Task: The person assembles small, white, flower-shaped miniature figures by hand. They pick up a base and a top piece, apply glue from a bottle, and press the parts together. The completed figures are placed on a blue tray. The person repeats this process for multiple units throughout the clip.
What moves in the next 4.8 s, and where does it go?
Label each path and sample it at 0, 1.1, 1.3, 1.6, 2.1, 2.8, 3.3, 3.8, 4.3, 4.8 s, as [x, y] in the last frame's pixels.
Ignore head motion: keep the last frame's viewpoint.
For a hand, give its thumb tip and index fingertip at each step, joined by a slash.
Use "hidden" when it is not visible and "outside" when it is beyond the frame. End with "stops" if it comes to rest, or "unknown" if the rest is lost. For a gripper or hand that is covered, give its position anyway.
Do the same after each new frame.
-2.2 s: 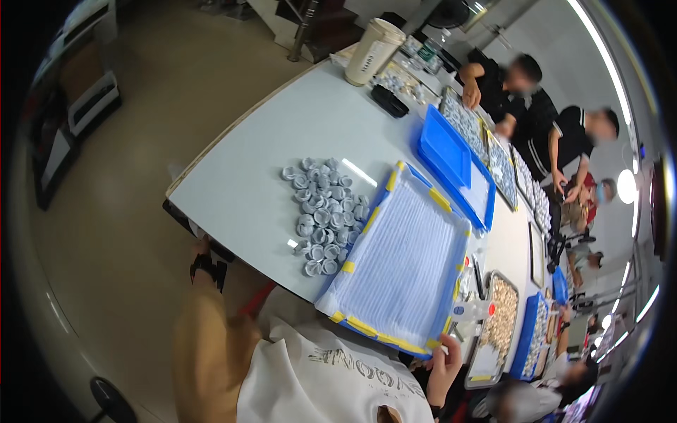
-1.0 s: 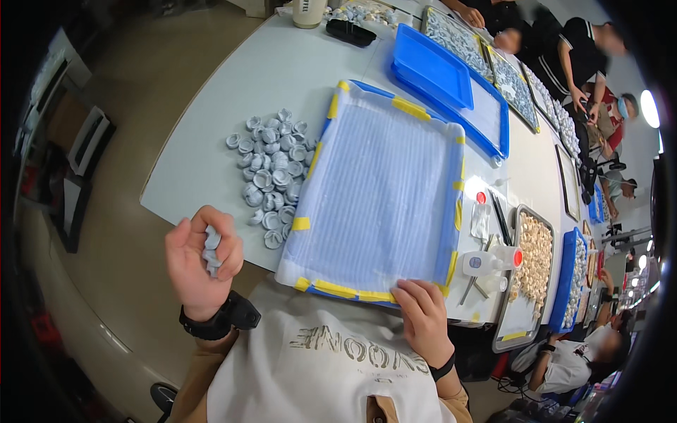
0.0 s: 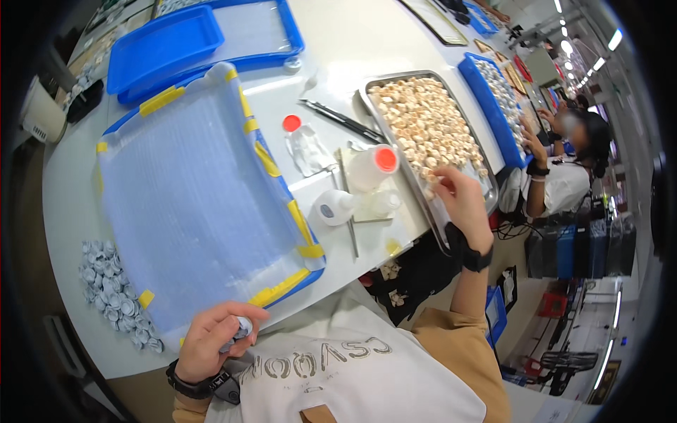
handful of light blue cup-shaped pieces: [239, 329] [236, 328] [234, 327] [231, 332] [238, 318] [237, 326] [169, 314] [201, 333] [256, 338] [269, 339]
cream miniature figure piece: [432, 178] [407, 225] [402, 198] [394, 198] [404, 233] [264, 318] [227, 259] [207, 219] stops
cream miniature figure piece: hidden [428, 195] [428, 195] [428, 195] [428, 195] [428, 195] [428, 195] [433, 195] [423, 233] [409, 215]
left hand: [231, 318]/[258, 313] [225, 319]/[254, 327] [211, 316]/[253, 319] [230, 338]/[249, 316] [242, 331]/[245, 300] [268, 330]/[261, 302] [143, 291]/[160, 265] [163, 321]/[214, 327] [254, 347]/[274, 323] [275, 344]/[279, 332]
right hand: [438, 184]/[438, 174] [412, 241]/[410, 221] [414, 207]/[409, 191] [405, 208]/[403, 192] [399, 245]/[412, 226] [281, 337]/[270, 301] [253, 290]/[245, 256] [435, 203]/[434, 188] [429, 238]/[427, 216] [328, 320]/[304, 312]

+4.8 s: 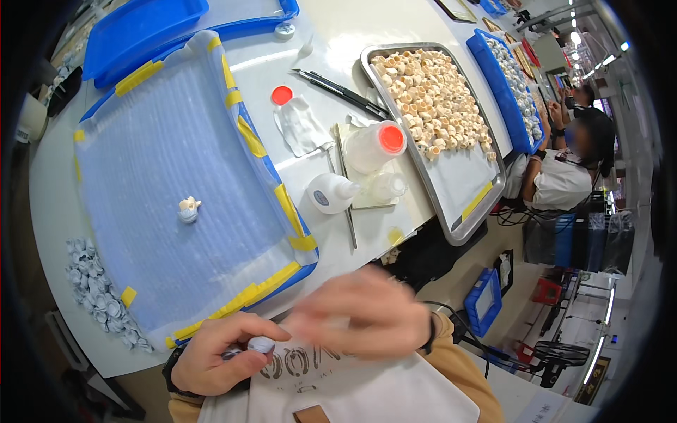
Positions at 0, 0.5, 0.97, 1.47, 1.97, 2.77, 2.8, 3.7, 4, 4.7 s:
handful of light blue cup-shaped pieces: [260, 346] [221, 343] [244, 368] [227, 351] [237, 341] [261, 330] [261, 330] [257, 319] [162, 300] [207, 325]
cream miniature figure piece: [422, 208] [408, 188] [411, 186] [410, 191] [416, 203] [264, 337] [262, 337] [253, 320] [253, 305] [248, 249]
left hand: [267, 353]/[272, 336] [216, 360]/[241, 324] [244, 390]/[264, 352] [232, 374]/[236, 329] [218, 349]/[255, 324] [240, 306]/[280, 326] [238, 302]/[279, 326] [232, 305]/[266, 292] [158, 295]/[159, 258] [195, 339]/[207, 292]
right hand: [327, 328]/[300, 325] [413, 198]/[416, 178] [411, 195]/[418, 179] [410, 204]/[423, 191] [406, 222]/[418, 209] [279, 341]/[276, 320] [276, 342]/[273, 320] [240, 342]/[244, 295] [246, 328]/[265, 287] [487, 168]/[486, 149]

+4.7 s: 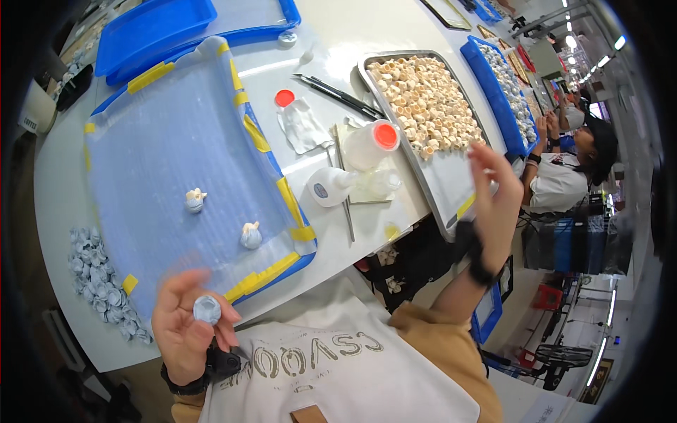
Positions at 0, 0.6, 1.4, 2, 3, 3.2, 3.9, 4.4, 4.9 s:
handful of light blue cup-shaped pieces: [206, 310] [258, 320] [239, 306] [221, 291] [224, 281] [223, 281] [244, 293] [259, 295] [274, 307]
cream miniature figure piece: hidden [499, 155] [251, 308] [416, 182] [404, 184] [404, 186] [404, 181] [412, 187] [289, 305]
left hand: [194, 322]/[208, 280] [249, 332]/[264, 306] [233, 307]/[272, 307] [202, 306]/[200, 252] [213, 297]/[211, 258] [215, 298]/[210, 257] [237, 309]/[230, 271] [249, 310]/[245, 271] [267, 323]/[265, 286]
right hand: [478, 162]/[476, 144] [501, 155]/[502, 146] [281, 323]/[265, 301] [425, 188]/[420, 168] [411, 194]/[415, 177] [413, 196]/[417, 180] [413, 190]/[415, 177] [415, 201]/[417, 190] [309, 314]/[291, 299]

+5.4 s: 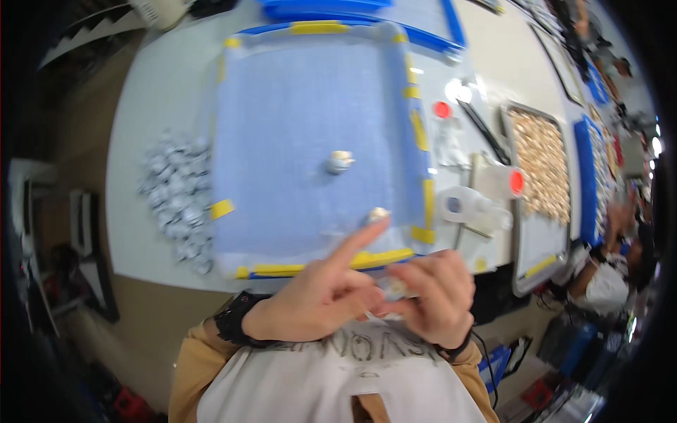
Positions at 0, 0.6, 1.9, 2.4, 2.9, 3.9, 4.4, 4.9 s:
cream miniature figure piece: [395, 287] [390, 230] stops
flat yellowish rectangular plate: [482, 196] [482, 196] [482, 196] [482, 204] [474, 204] [461, 205] stops
thin metal tool: [462, 232] [462, 232] [462, 232] hidden hidden [473, 216] [480, 222] [480, 222]
left hand: [375, 299]/[374, 229] [233, 244]/[174, 203] [175, 231]/[156, 208] [173, 229]/[154, 207] [168, 231]/[150, 206] [173, 233]/[146, 209] [136, 281]/[85, 243] [375, 31]/[375, 31]
right hand: [379, 301]/[398, 265] [386, 274]/[396, 262] [463, 243]/[513, 221] [458, 227]/[528, 212] [463, 236]/[526, 212] [470, 247]/[521, 209] [549, 251]/[560, 227] [476, 128]/[484, 121]

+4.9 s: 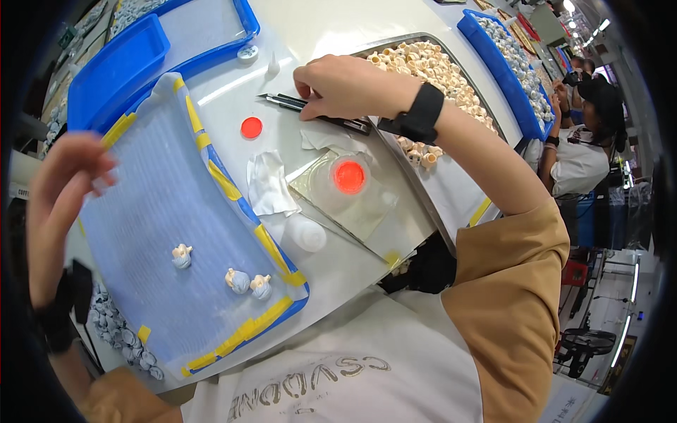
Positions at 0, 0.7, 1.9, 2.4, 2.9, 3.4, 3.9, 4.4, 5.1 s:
translucent bottle with red top: [341, 181] [341, 181] [310, 165] [308, 162] [300, 139] [320, 148] [336, 159] stops
small clear glue bottle: [380, 202] [380, 202] [354, 159] [349, 150] [329, 108] [326, 106] [316, 122] stops
flat yellowish rectangular plate: [341, 204] [341, 204] [338, 187] [334, 177] [327, 141] [333, 157] [326, 163] stops
crumpled white tissue: [270, 184] [270, 184] [270, 184] [270, 184] [270, 184] [270, 184] [275, 192] [274, 148] [277, 134]
black pen and craft knife: [315, 112] [432, 118] [419, 83] [455, 179] [399, 229] [385, 256] [359, 246] [434, 191] [317, 78]
left hand: [84, 178]/[103, 150] [294, 213]/[331, 157] [276, 190]/[297, 143] [276, 193]/[279, 139] [286, 180]/[261, 130] [309, 182]/[263, 157] [247, 171]/[253, 148] [257, 126]/[269, 112] [268, 150]/[259, 112]
right hand: [305, 111]/[315, 95] [442, 129]/[416, 105] [427, 103]/[418, 74] [448, 191]/[447, 163] [402, 255]/[401, 222] [384, 265]/[388, 254] [356, 254]/[358, 240] [434, 208]/[433, 176] [341, 100]/[336, 94]

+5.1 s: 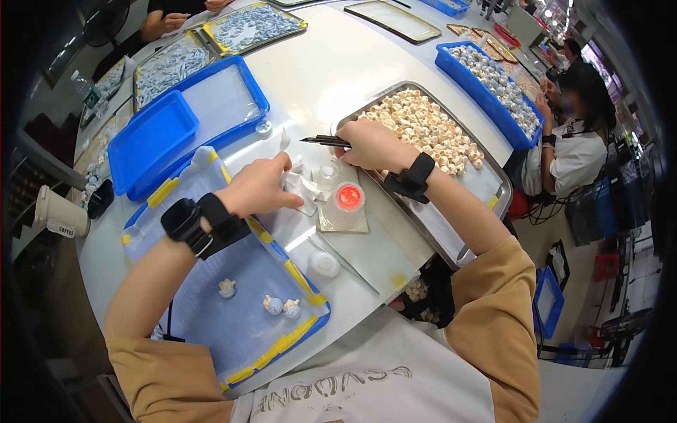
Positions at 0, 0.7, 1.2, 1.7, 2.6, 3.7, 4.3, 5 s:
crumpled white tissue: [301, 188] [295, 156] stops
black pen and craft knife: [328, 141] [334, 102] [323, 115] [323, 107] [308, 114] stops
left hand: [295, 201]/[286, 171] [262, 171]/[262, 156] [254, 178]/[263, 166] [190, 411]/[156, 405] [196, 382]/[160, 380] [181, 384]/[166, 380] stops
right hand: [349, 156]/[345, 152] [335, 118]/[335, 121] [341, 120]/[341, 122] [339, 117]/[332, 114] [412, 233]/[417, 181] [384, 213]/[380, 195] [380, 210]/[381, 207] [370, 218]/[377, 207]

